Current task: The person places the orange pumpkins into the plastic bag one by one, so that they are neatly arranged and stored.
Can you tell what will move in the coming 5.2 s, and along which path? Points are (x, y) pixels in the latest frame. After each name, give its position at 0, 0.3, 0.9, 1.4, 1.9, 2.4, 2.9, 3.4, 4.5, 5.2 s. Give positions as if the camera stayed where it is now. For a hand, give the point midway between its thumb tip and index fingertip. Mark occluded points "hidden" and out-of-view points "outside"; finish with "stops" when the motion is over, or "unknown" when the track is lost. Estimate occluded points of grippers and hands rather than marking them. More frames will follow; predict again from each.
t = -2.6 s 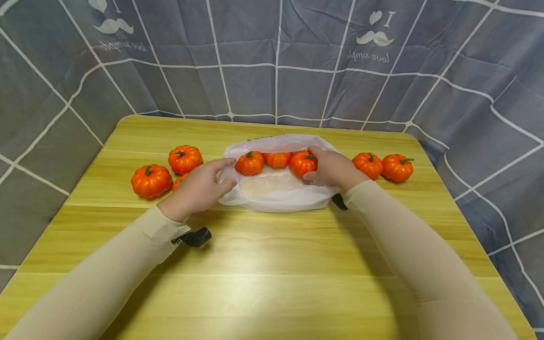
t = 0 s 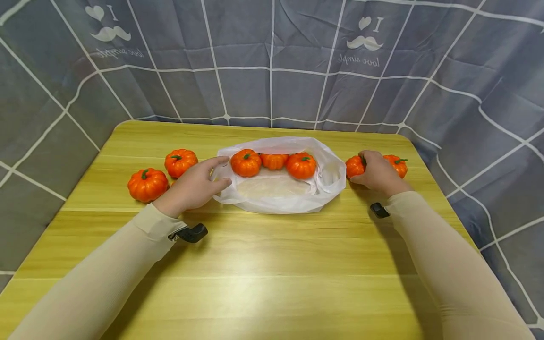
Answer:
small orange pumpkin: (359, 168) (352, 148) (282, 162) (259, 177) (256, 182) stops
small orange pumpkin: (393, 168) (393, 168) (393, 168) (393, 168) (393, 168) (393, 168) (393, 168) (393, 168) (389, 167) (333, 150)
right hand: (354, 166) (348, 147) (275, 164) (252, 177) (251, 179) (249, 185) (250, 181) (336, 132) (387, 162) (328, 150)

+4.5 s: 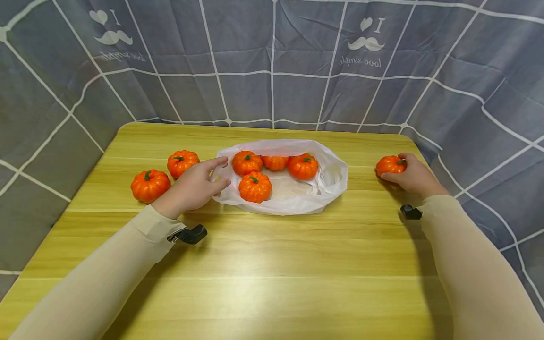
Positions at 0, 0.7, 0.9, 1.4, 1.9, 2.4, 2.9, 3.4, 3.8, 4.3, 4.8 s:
small orange pumpkin: (391, 169) (333, 152) (305, 165) (285, 183) stops
left hand: (226, 169) (228, 169) (228, 170) (229, 171) (230, 171) (229, 171) (229, 172) (229, 172) (229, 173) (228, 170) (207, 173)
right hand: (389, 163) (329, 151) (300, 165) (279, 182) (277, 182) (298, 167) (326, 175) (316, 190) (318, 197) (329, 178) (331, 169)

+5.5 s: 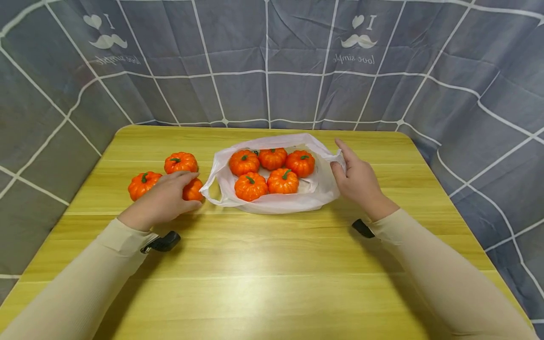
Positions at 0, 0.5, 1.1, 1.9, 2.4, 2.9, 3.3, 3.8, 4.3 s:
small orange pumpkin: (190, 192) (191, 192) (222, 169) (315, 171) (318, 182) (316, 188) stops
left hand: (197, 189) (197, 191) (228, 166) (319, 170) (322, 179) (319, 186) stops
right hand: (332, 149) (337, 154) (339, 149) (342, 148) (341, 149) (342, 154) (348, 157) (350, 159) (352, 162)

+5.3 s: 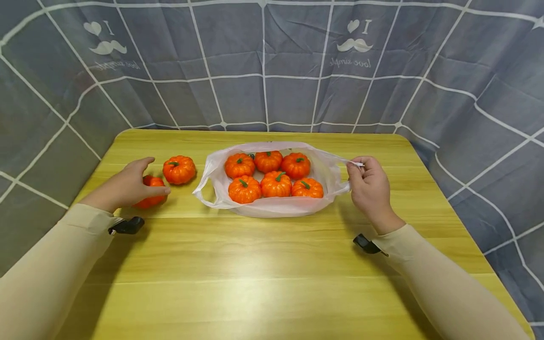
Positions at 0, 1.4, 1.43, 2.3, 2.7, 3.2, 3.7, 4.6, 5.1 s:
large orange pumpkin: (149, 192) (150, 188) (150, 188) (151, 189) (182, 182) (258, 169) (262, 167) (263, 165) (259, 164)
left hand: (159, 174) (156, 186) (156, 186) (158, 185) (192, 180) (265, 168) (268, 166) (269, 163) (253, 165)

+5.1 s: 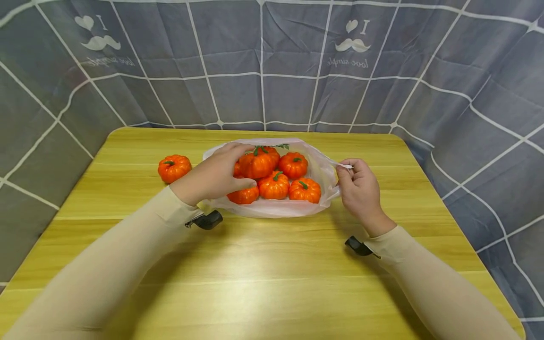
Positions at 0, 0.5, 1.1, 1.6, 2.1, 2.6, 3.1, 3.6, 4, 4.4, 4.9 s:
left hand: (251, 165) (201, 161) (184, 167) (175, 168) stops
right hand: (335, 167) (335, 167) (335, 168) (334, 170) (332, 171) (331, 172) (329, 174) (327, 175) stops

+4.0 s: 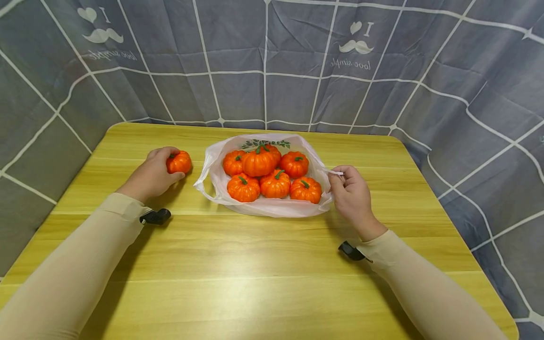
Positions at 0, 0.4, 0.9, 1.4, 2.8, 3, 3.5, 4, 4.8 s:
small orange pumpkin: (178, 163) (178, 163) (179, 163) (181, 164) (191, 165) (194, 165) (199, 166) (202, 167) (209, 166)
left hand: (178, 163) (177, 161) (177, 161) (179, 161) (191, 164) (194, 164) (200, 165) (201, 168) (207, 166)
right hand: (328, 174) (327, 175) (327, 175) (325, 176) (321, 181) (320, 181) stops

